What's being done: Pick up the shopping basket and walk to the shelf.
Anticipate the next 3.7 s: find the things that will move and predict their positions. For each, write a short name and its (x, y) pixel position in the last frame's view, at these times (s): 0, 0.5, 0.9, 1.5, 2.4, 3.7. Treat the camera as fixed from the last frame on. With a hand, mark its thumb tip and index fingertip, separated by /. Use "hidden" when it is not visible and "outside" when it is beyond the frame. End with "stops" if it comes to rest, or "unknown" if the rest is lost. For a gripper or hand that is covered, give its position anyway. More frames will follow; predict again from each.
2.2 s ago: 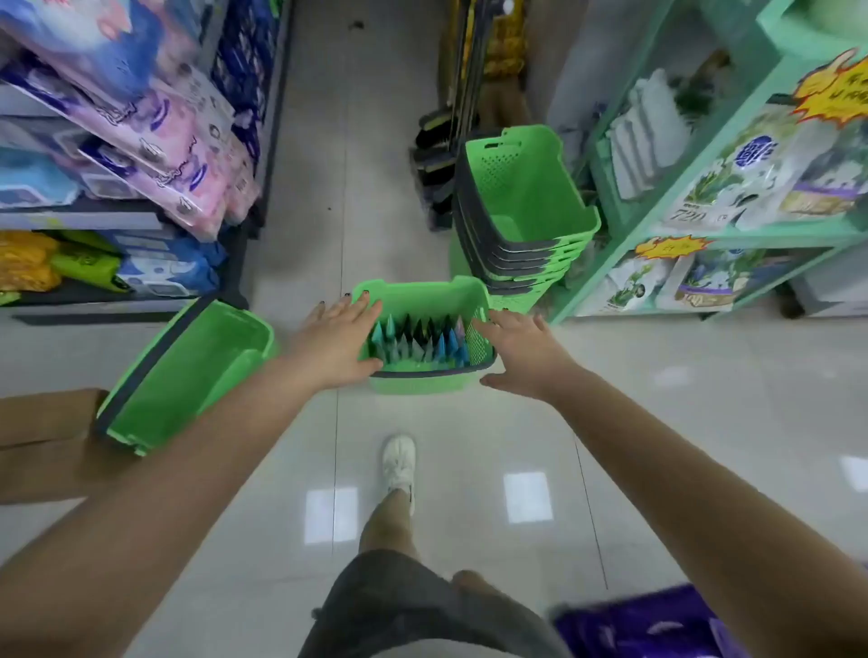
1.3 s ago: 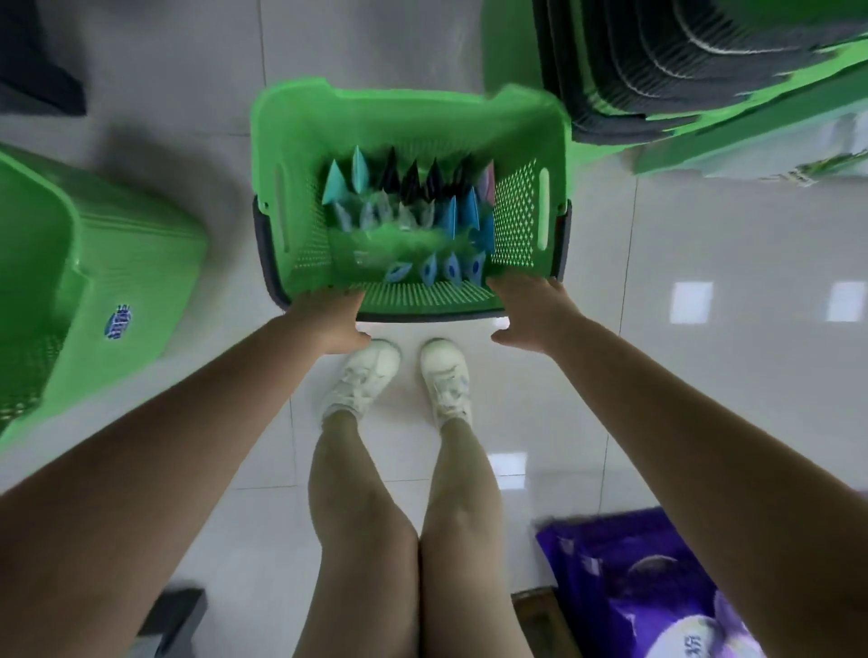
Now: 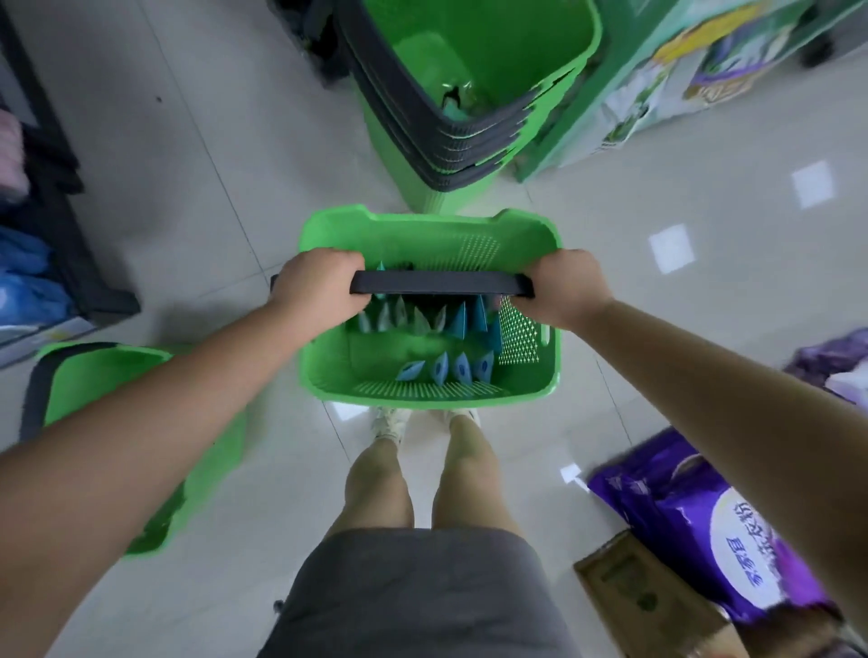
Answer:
green shopping basket with tubes: (429, 312) (560, 311) outside hidden hidden outside
light blue Nivea tube: (410, 370) (511, 452) hidden hidden hidden outside
light blue Nivea tube: (441, 368) (570, 465) hidden hidden hidden outside
light blue Nivea tube: (462, 368) (609, 485) hidden hidden hidden outside
light blue Nivea tube: (484, 366) (643, 496) hidden hidden hidden outside
bright blue tube with white cap: (495, 334) (643, 414) outside outside outside outside
left hand: (364, 285)/(355, 281) (603, 177)/(584, 162) unknown
right hand: (515, 286)/(536, 296) outside unknown

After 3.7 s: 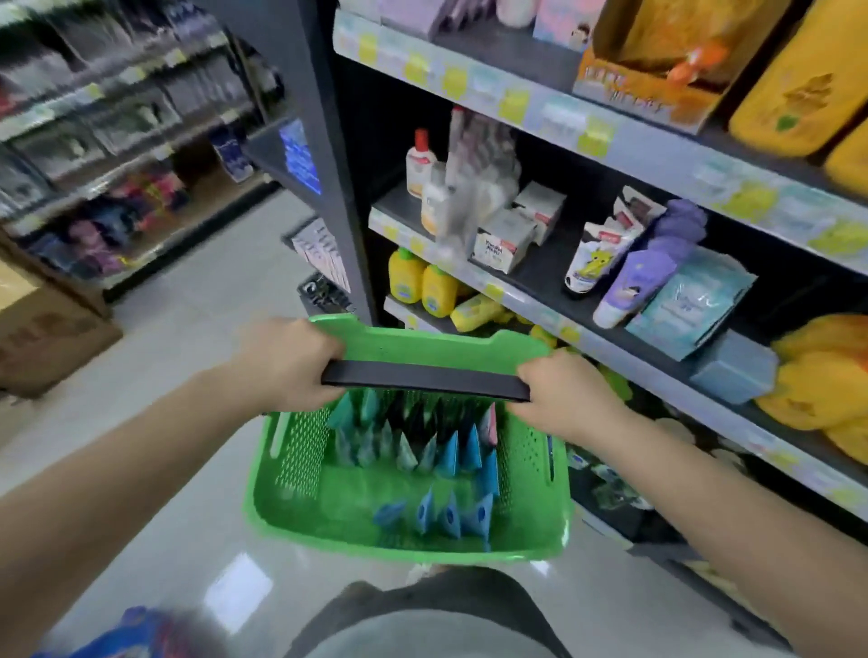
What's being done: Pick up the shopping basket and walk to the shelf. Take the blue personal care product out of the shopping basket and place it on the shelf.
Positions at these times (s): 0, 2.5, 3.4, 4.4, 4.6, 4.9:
green shopping basket with tubes: (411, 445) (415, 322) stops
light blue Nivea tube: (389, 514) (381, 395) (603, 173) hidden hidden hidden
light blue Nivea tube: (425, 513) (398, 422) hidden hidden hidden hidden
light blue Nivea tube: (452, 517) (415, 451) stops
light blue Nivea tube: (480, 520) (431, 451) stops
bright blue tube with white cap: (490, 475) (453, 453) stops
left hand: (345, 372)/(330, 361) (376, 400)/(369, 403) (577, 149)/(553, 152) unknown
right hand: (500, 389)/(532, 395) (453, 416)/(458, 407) (539, 217)/(575, 200) unknown

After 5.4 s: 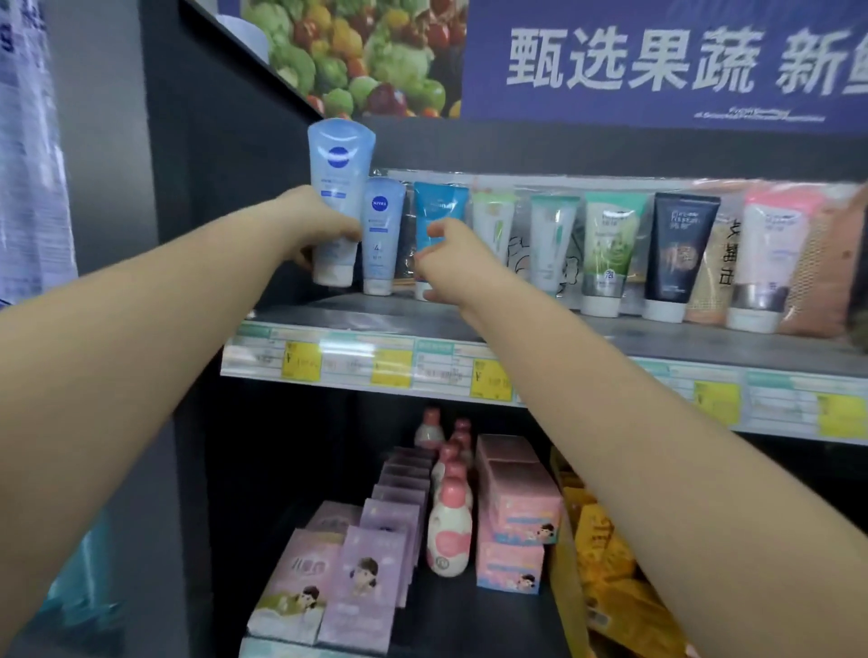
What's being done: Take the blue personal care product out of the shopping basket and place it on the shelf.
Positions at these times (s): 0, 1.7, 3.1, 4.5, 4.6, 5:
light blue Nivea tube: (338, 201) hidden hidden (314, 214) stops
light blue Nivea tube: hidden hidden outside (240, 289) (224, 192) (300, 112)
left hand: (361, 234)/(348, 226) outside outside (256, 207)/(210, 224) (264, 104)/(182, 96) (347, 153)/(283, 118)
right hand: (418, 265)/(419, 240) outside outside (273, 405)/(291, 366) (263, 305)/(273, 288) (303, 190)/(309, 180)

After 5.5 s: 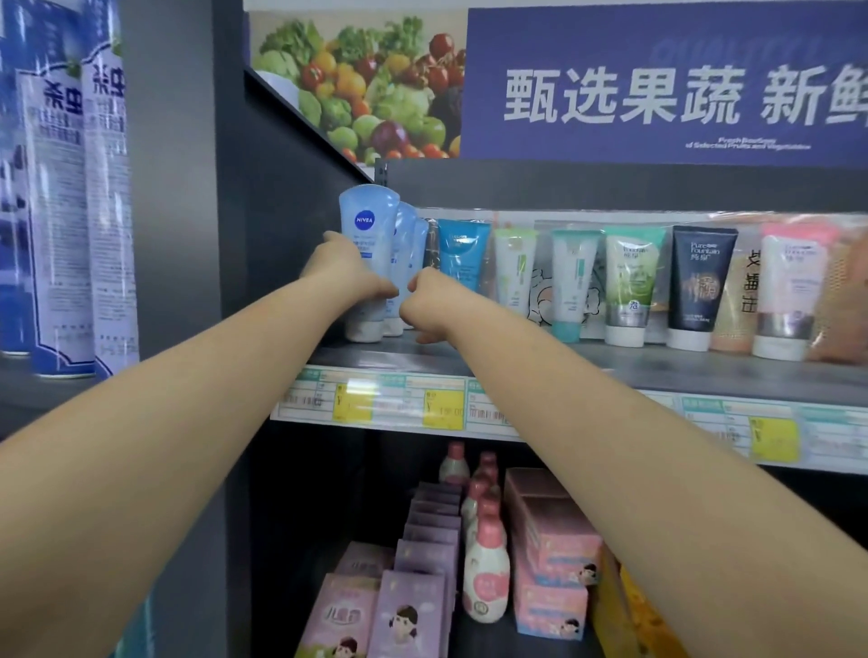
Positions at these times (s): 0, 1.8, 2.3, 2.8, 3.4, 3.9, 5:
light blue Nivea tube: (366, 261) hidden hidden hidden hidden (396, 264) (396, 264)
light blue Nivea tube: outside outside outside outside outside outside (355, 255)
left hand: (399, 288)/(344, 254) outside unknown
right hand: (413, 310)/(408, 296) outside outside outside outside outside (414, 317)/(427, 274)

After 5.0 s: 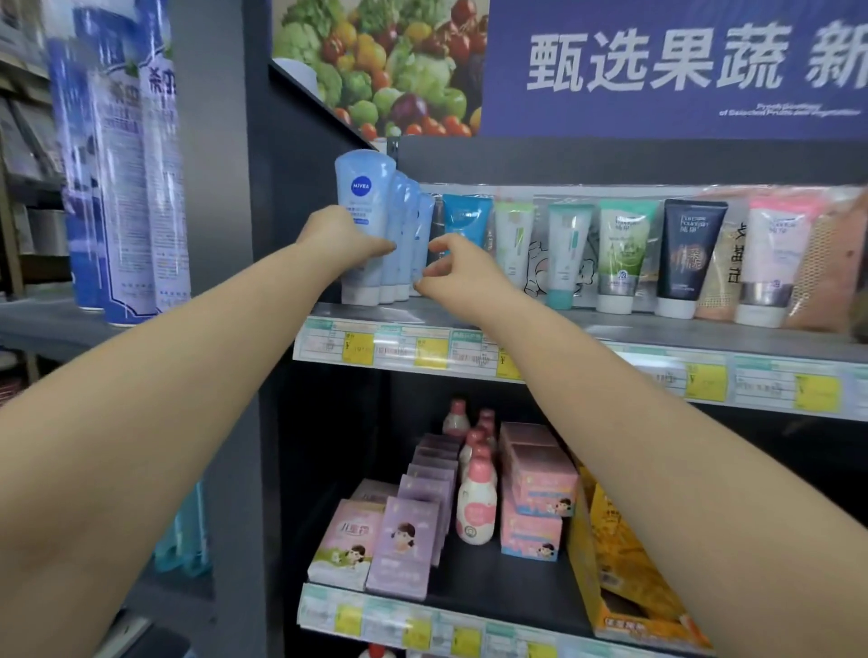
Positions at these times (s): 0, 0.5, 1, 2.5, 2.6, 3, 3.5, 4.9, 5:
light blue Nivea tube: (364, 227) (372, 231) (383, 231) stops
light blue Nivea tube: hidden hidden hidden hidden outside outside outside (356, 224) (353, 224)
left hand: (396, 243)/(368, 240) (403, 247)/(366, 244) (485, 332)/(454, 232) unknown
right hand: (410, 280)/(425, 243) (416, 282)/(426, 245) (492, 324)/(469, 254) outside outside outside outside (400, 262)/(396, 245) (398, 262)/(394, 245)

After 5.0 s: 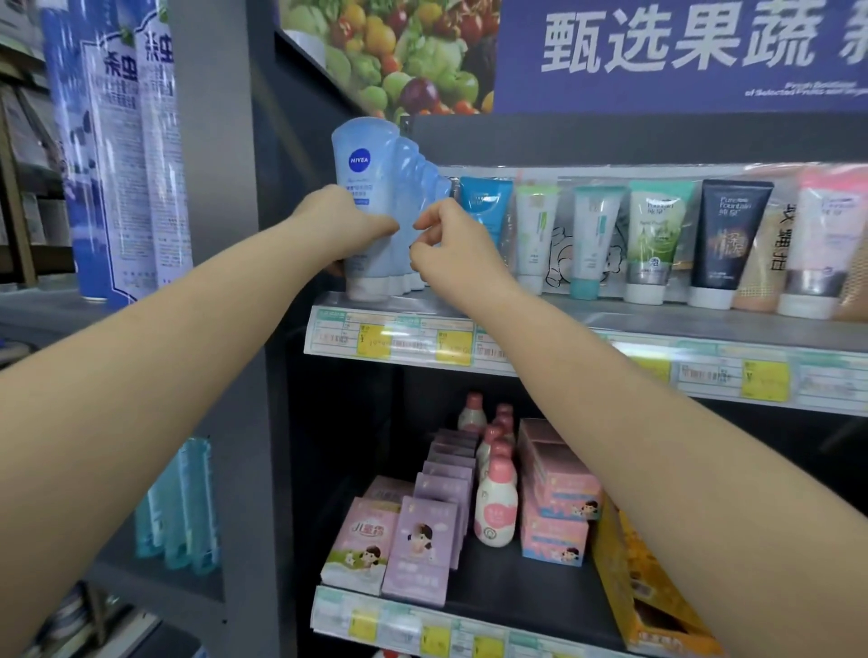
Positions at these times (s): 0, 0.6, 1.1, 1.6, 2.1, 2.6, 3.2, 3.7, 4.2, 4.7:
bright blue tube with white cap: outside outside outside outside outside outside outside outside (788, 264) (539, 166)
left hand: (397, 223)/(372, 223) (475, 428)/(442, 333) outside outside outside outside outside outside (863, 349)/(762, 302) (521, 174)/(519, 158)
right hand: (416, 247)/(412, 229) (486, 415)/(462, 355) outside outside outside outside outside outside (688, 343)/(735, 286) (499, 226)/(496, 201)

